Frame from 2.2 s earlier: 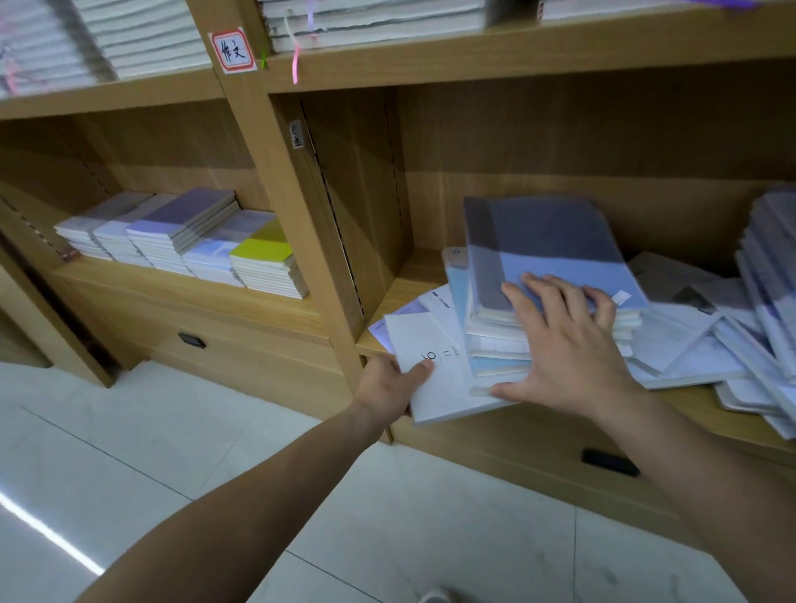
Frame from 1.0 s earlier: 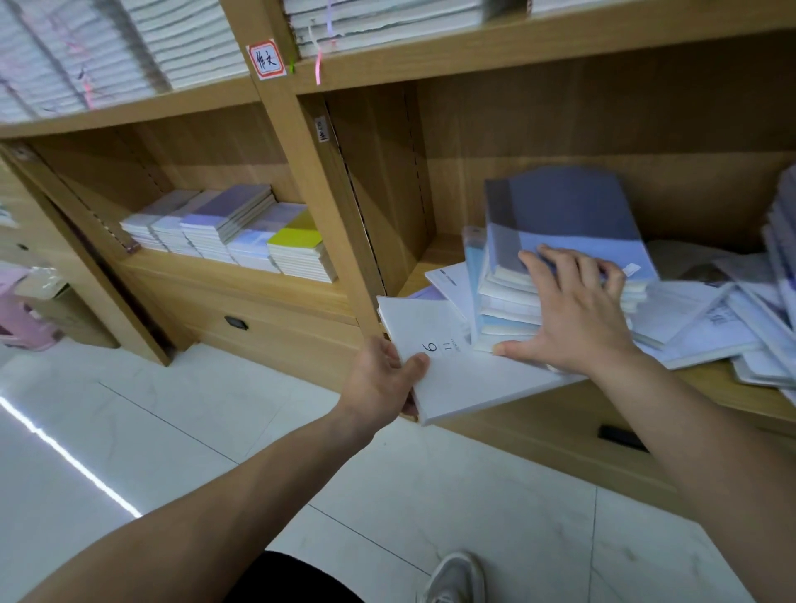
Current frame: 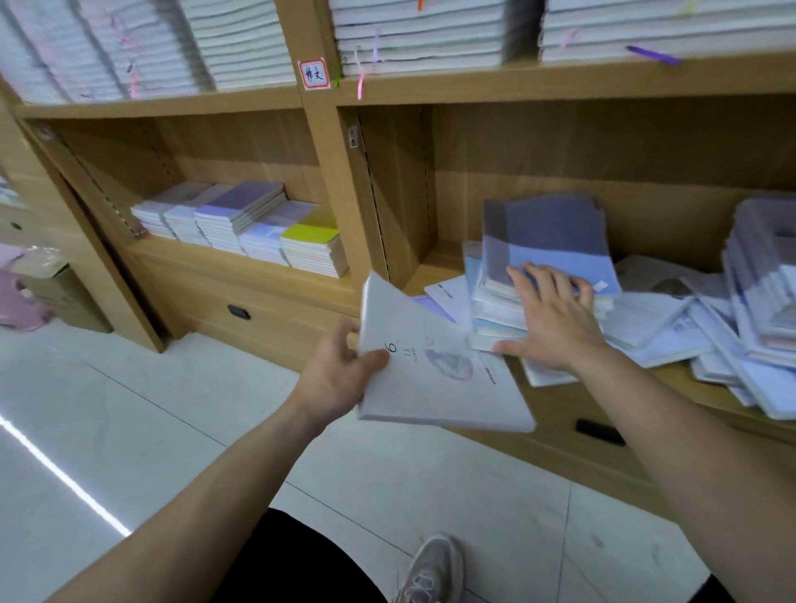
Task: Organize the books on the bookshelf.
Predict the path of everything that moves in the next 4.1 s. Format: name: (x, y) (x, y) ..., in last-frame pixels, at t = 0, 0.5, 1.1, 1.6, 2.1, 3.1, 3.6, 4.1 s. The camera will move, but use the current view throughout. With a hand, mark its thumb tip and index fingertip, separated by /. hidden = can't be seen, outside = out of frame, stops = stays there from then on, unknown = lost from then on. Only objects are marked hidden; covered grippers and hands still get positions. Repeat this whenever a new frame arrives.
white notebook with globe drawing: (435, 366) (386, 383) (554, 352) (567, 253) (556, 260) (534, 239) stops
left hand: (389, 352)/(376, 336) (328, 353)/(343, 325) (472, 287)/(468, 274) (522, 324)/(508, 287) (502, 304)/(482, 277) (380, 331)/(369, 316) (380, 431)/(380, 402) (371, 450)/(373, 430)
right hand: (492, 344)/(514, 264) (458, 350)/(461, 300) (621, 332)/(627, 330) (624, 244)/(613, 260) (580, 314)/(612, 253) (452, 348)/(457, 329) (456, 466)/(467, 431) (443, 475)/(457, 449)

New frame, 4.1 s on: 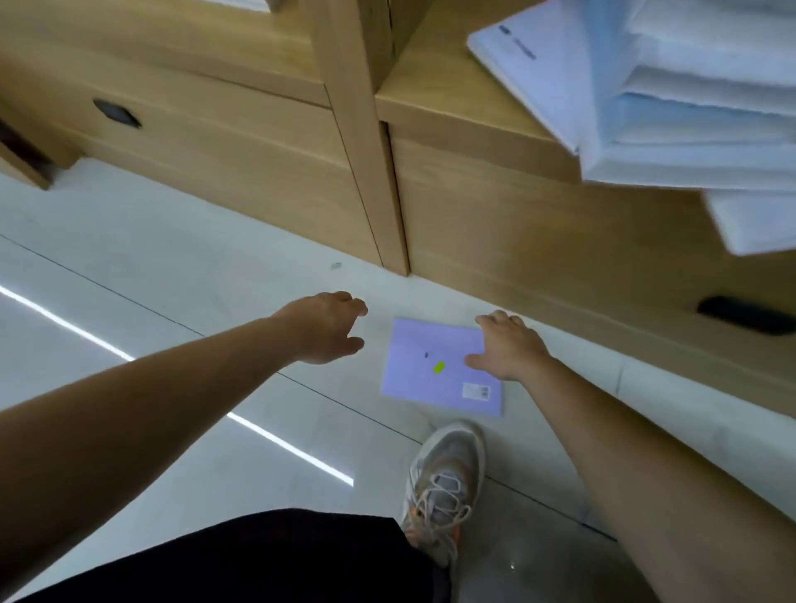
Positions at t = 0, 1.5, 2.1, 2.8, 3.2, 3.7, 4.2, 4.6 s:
lavender notebook: (442, 366) (723, 272) outside outside outside outside outside outside
left hand: (362, 337)/(364, 304) (561, 233)/(510, 146) outside unknown
right hand: (463, 357)/(480, 321) outside unknown

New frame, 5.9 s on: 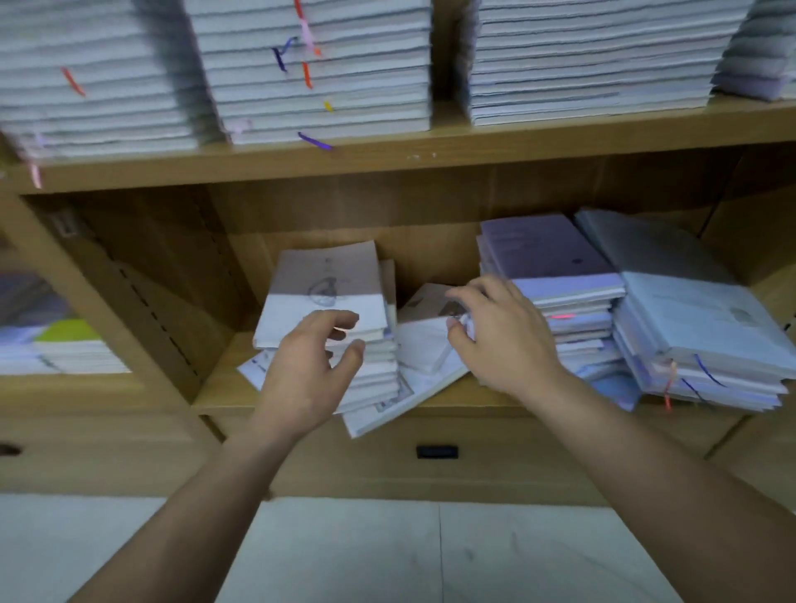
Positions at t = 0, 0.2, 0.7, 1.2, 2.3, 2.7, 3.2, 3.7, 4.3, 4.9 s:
small white notebook with photos: (252, 369) (252, 369) (252, 369) (252, 369) (276, 387) (268, 415) (267, 427) (170, 470) (331, 332) (553, 246)
left hand: (358, 338)/(357, 315) (264, 359)/(257, 341) (309, 416)/(280, 382) (255, 392)/(235, 372) (257, 381)/(253, 387) (232, 413)/(228, 424) (224, 421)/(223, 431) (98, 489)/(99, 491) (269, 379)/(273, 378) (412, 336)/(416, 321)
right hand: (450, 318)/(449, 292) (404, 356)/(414, 319) (398, 408)/(405, 386) (335, 361)/(346, 307) (325, 426)/(332, 326) (300, 417)/(310, 319) (291, 411)/(297, 316) (272, 403)/(290, 342) (401, 355)/(371, 369) (606, 254)/(598, 275)

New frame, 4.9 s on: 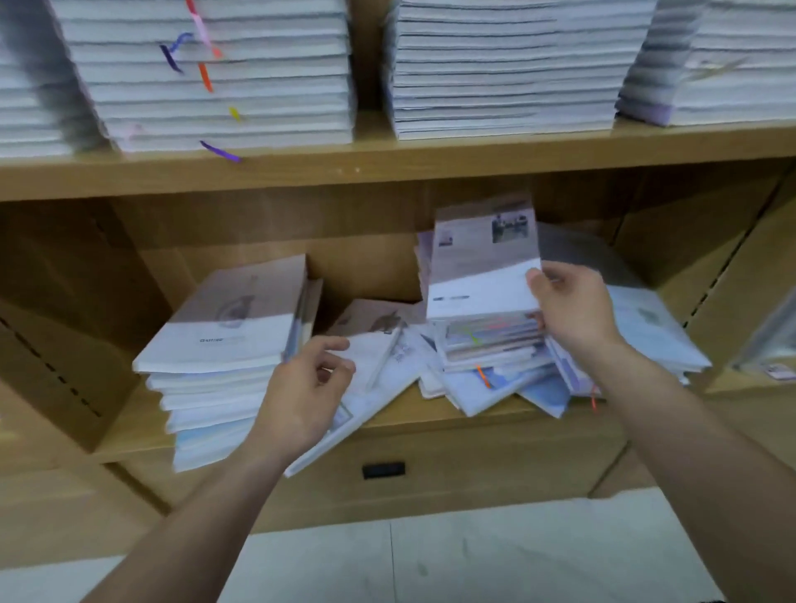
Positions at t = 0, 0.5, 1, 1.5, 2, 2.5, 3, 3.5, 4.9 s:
white notebook with globe drawing: (231, 315) (231, 315) (231, 315) (229, 315) (180, 330) stops
small white notebook with photos: (371, 338) (371, 338) (371, 338) (371, 338) (371, 338) (371, 338) (371, 338) (357, 360) (461, 275)
stack of notebooks with blue covers: (224, 400) (224, 400) (224, 400) (234, 397) (181, 410) stops
left hand: (346, 360)/(350, 342) (340, 358)/(345, 348) (182, 380)/(183, 381) (203, 483)/(186, 442) (135, 476)/(111, 450) (239, 435)/(238, 413) (322, 389)/(299, 362) (349, 398)/(315, 405) (401, 368)/(396, 348)
right hand: (532, 267)/(526, 287) (496, 289)/(514, 269) (319, 398)/(327, 369) (281, 386)/(282, 350) (208, 441)/(234, 374) (342, 372)/(342, 342) (373, 413)/(375, 361) (389, 379)/(398, 379) (460, 310)/(504, 284)

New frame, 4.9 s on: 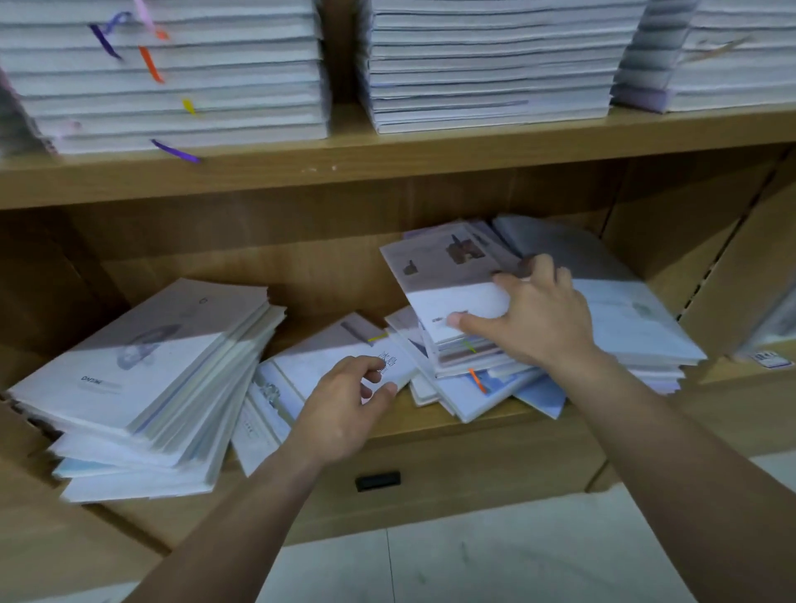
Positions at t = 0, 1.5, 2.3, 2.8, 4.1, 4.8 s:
small white notebook with photos: (450, 276) (469, 260) stops
large notebook with landscape band: (317, 373) (317, 373) (320, 394) (317, 392) (320, 399) (332, 439)
left hand: (391, 378)/(384, 357) (256, 461)/(250, 434) (210, 528)/(214, 472) (216, 525)/(218, 467) (211, 529)/(210, 463) (205, 513)/(204, 458)
right hand: (451, 314)/(495, 283) (343, 454)/(350, 423) (283, 467)/(305, 473) (278, 461)/(304, 464) (287, 462)/(318, 455) (350, 501)/(371, 487)

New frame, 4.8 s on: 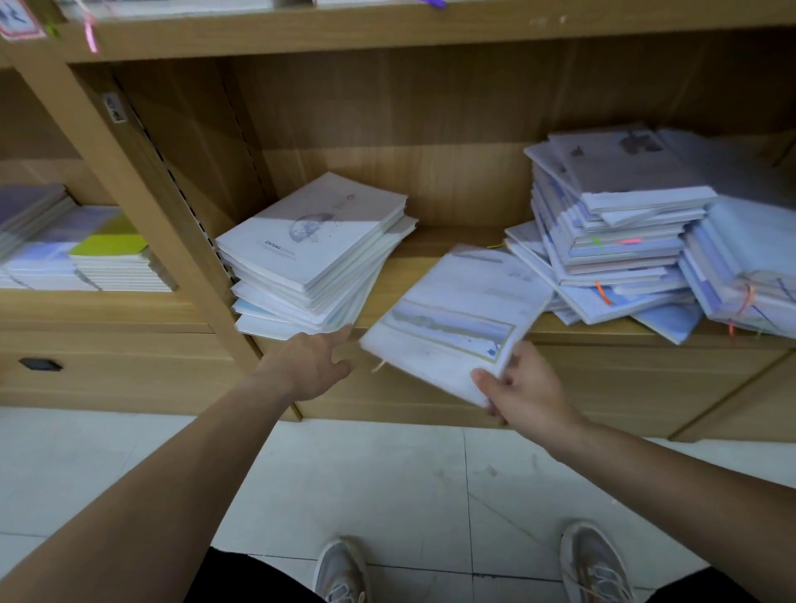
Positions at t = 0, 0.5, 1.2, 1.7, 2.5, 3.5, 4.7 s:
large notebook with landscape band: (460, 318) (469, 334) (475, 362) (470, 330) (787, 210) outside (696, 157)
left hand: (354, 355)/(349, 318) (384, 357)/(371, 328) (426, 371)/(421, 360) (409, 351)/(394, 346) (711, 217)/(714, 186) (660, 245)/(663, 240) (263, 306)/(245, 292)
right hand: (475, 368)/(494, 361) (499, 356)/(506, 361) (518, 363)/(525, 362) (527, 319)/(519, 309) outside (773, 235)/(765, 214) (381, 301)/(400, 263)

